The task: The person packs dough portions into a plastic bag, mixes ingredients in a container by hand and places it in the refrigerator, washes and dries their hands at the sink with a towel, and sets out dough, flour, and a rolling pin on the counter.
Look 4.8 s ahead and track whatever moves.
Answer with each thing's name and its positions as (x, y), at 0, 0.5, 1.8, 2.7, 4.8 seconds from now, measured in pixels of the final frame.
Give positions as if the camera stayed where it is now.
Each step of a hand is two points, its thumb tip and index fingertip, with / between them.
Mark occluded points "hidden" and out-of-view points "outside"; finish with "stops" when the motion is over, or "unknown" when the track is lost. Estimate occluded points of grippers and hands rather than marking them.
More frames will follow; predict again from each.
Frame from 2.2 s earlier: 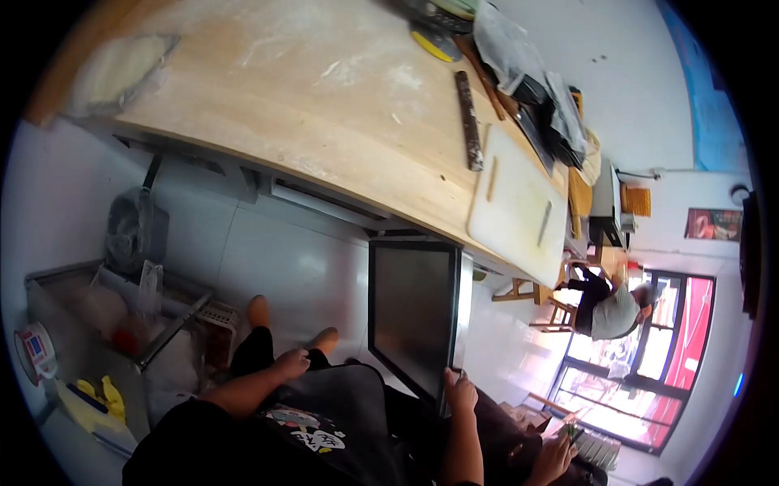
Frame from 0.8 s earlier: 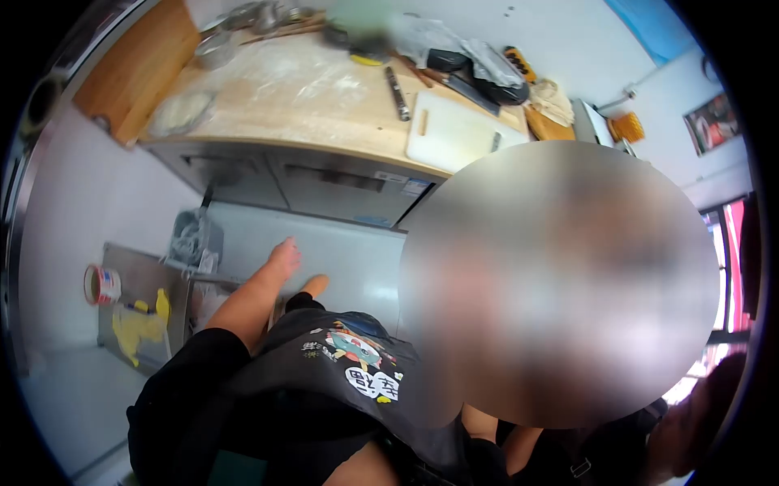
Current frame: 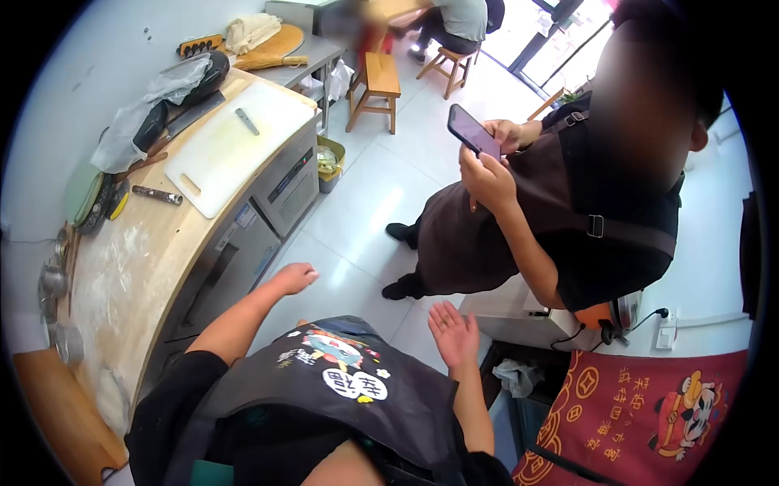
red curtain panel with cow print: (633, 419) (633, 419) (638, 443) (638, 472) hidden
left hand: (317, 275)/(311, 277) (436, 324)/(428, 320) (616, 467)/(618, 465) outside outside
right hand: (473, 311)/(444, 303) (515, 390)/(501, 384) (571, 463)/(567, 458) outside outside

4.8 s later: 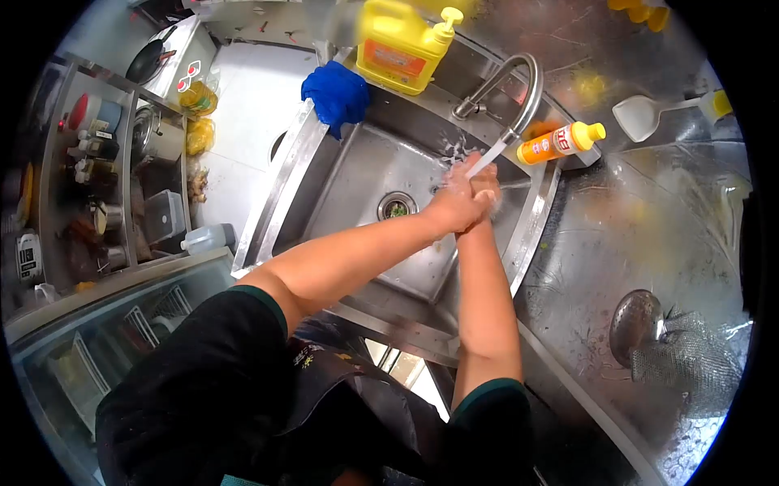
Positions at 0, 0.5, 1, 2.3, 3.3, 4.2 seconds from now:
left hand: (481, 178)/(478, 168) (470, 171)/(487, 180) (495, 168)/(490, 175) (472, 168)/(494, 175) (490, 163)/(498, 171) (465, 137)/(484, 150)
right hand: (460, 165)/(468, 161) (484, 154)/(466, 134) (484, 169)/(469, 158) (477, 177)/(477, 161) (491, 167)/(482, 156) (466, 149)/(455, 131)

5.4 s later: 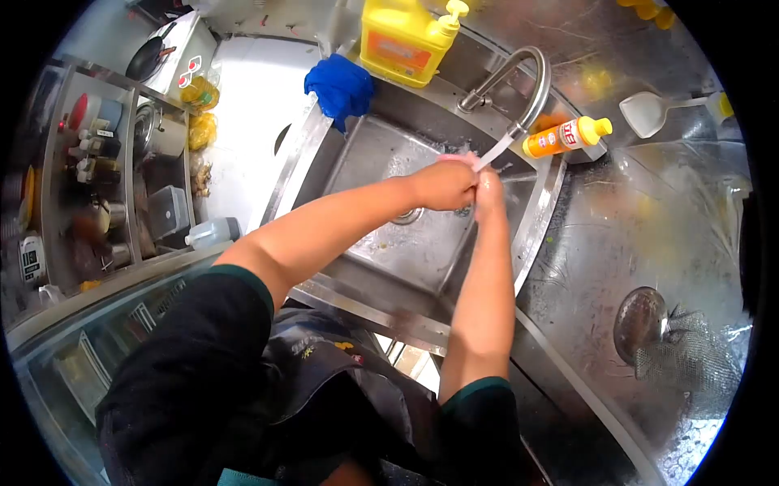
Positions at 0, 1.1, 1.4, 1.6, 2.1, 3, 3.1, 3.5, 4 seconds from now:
left hand: (474, 194)/(473, 194) (487, 199)/(476, 169) (473, 148)/(482, 163) (477, 161)/(490, 175) (454, 194)/(464, 156) (403, 186)/(394, 183) (373, 195)/(384, 181) (351, 154)/(361, 139) (414, 437)/(427, 430)
right hand: (472, 153)/(450, 154) (459, 159)/(474, 155) (458, 158)/(459, 137) (482, 146)/(472, 133) (539, 95)/(502, 91) (525, 267)/(517, 260) (444, 244)/(453, 240) (396, 318)/(411, 307) (403, 443)/(403, 443)

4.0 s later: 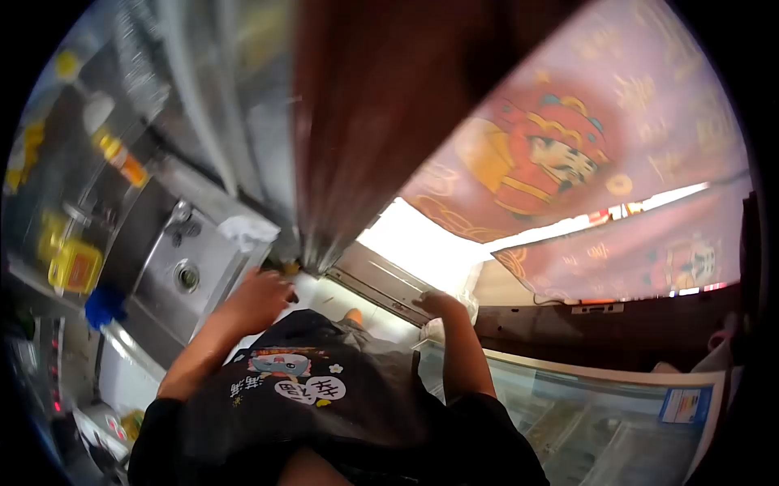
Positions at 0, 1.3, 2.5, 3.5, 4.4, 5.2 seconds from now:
red curtain panel with cow print: (633, 258) (641, 293) hidden (596, 134) (596, 134) hidden
red curtain panel with fortune god print: (584, 146) (584, 81) (548, 62) (543, 82) stops
clear plastic lid with blue clip: hidden hidden hidden (442, 55) (459, 43) (451, 63)
yellow towel: hidden hidden hidden (469, 54) (455, 53) (523, 46)
left hand: (286, 305)/(290, 289) (590, 93)/(598, 78) (565, 77)/(573, 74) (470, 63)/(467, 56) (484, 49)/(486, 46) (522, 37)/(528, 40)
right hand: (414, 301)/(422, 299) (649, 306)/(651, 300) (629, 118)/(626, 115) (537, 115)/(535, 117) (463, 58)/(459, 51) (530, 45)/(523, 45)

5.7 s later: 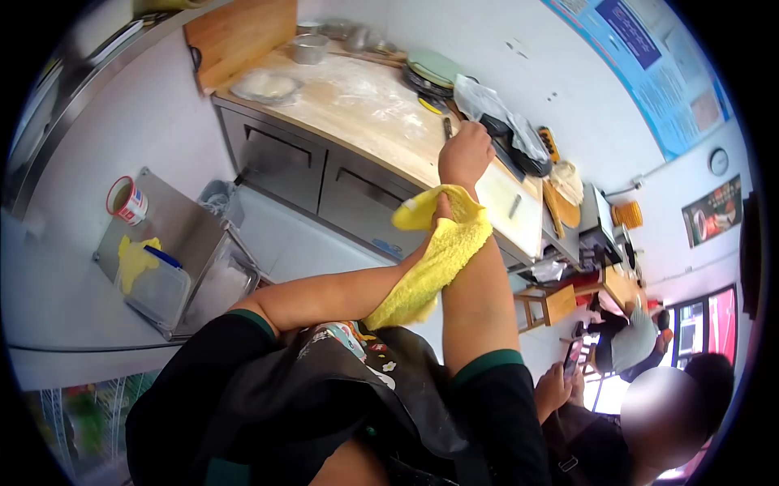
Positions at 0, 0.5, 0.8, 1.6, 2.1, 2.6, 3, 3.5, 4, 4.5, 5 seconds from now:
yellow towel: (438, 253) (423, 162) (471, 193) (342, 224) (163, 248) (148, 236) stops
long dark knife: (448, 128) (448, 128) (448, 128) (448, 128) (448, 128) (448, 128) (450, 138) (469, 140) (476, 138) stops
white cutting board: (511, 207) (511, 207) (511, 207) (511, 207) (511, 207) (511, 207) (511, 207) (511, 207) (490, 187) (491, 180) (494, 181)
left hand: (454, 210)/(476, 209) (480, 191)/(493, 176) (454, 130)/(474, 127) (329, 204)/(350, 210) (178, 231)/(164, 221) (317, 171)/(312, 159) (371, 163)/(363, 154) (348, 118)/(345, 110) (353, 60)/(354, 59) (389, 83)/(378, 85) (407, 95)/(396, 95)
right hand: (455, 129)/(462, 126) (475, 184)/(456, 162) (493, 163)/(480, 142) (346, 210)/(333, 206) (406, 237)/(398, 238) (455, 200)/(457, 204) (449, 158)/(461, 158) (491, 151)/(493, 151) (464, 173)/(459, 185) (446, 162)/(445, 175) (457, 164)/(458, 177)

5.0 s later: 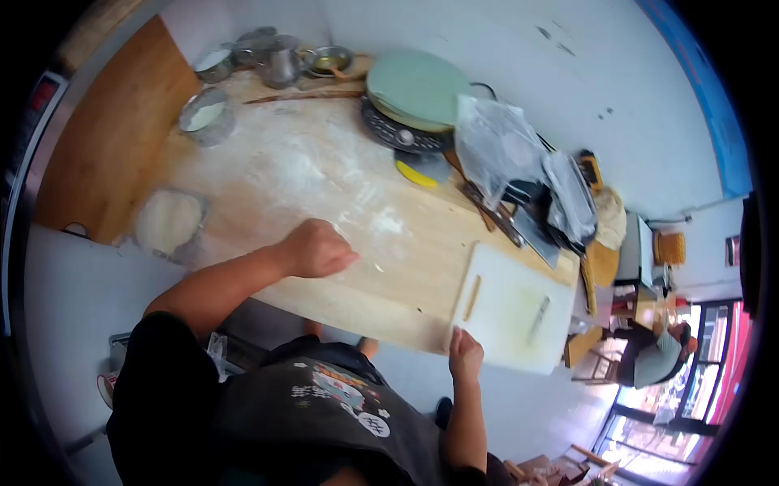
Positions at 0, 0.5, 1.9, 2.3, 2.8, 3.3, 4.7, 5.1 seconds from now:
straw hand brush: (589, 282) (589, 277) (391, 319) (438, 297) (393, 238) (390, 198) (306, 140) (292, 114)
left hand: (352, 258)/(330, 259) (374, 340)/(370, 340) (353, 349)/(339, 352) (274, 354)/(265, 360) (228, 354)/(227, 363) (213, 349)/(216, 360) (242, 362)/(248, 374) (189, 310)/(198, 315)
right hand: (455, 326)/(455, 341) (582, 305)/(590, 302) (412, 382)/(419, 355) (416, 360)/(439, 340) (367, 293)/(386, 273) (367, 231)/(381, 216) (325, 154)/(322, 143) (307, 124)/(304, 116)

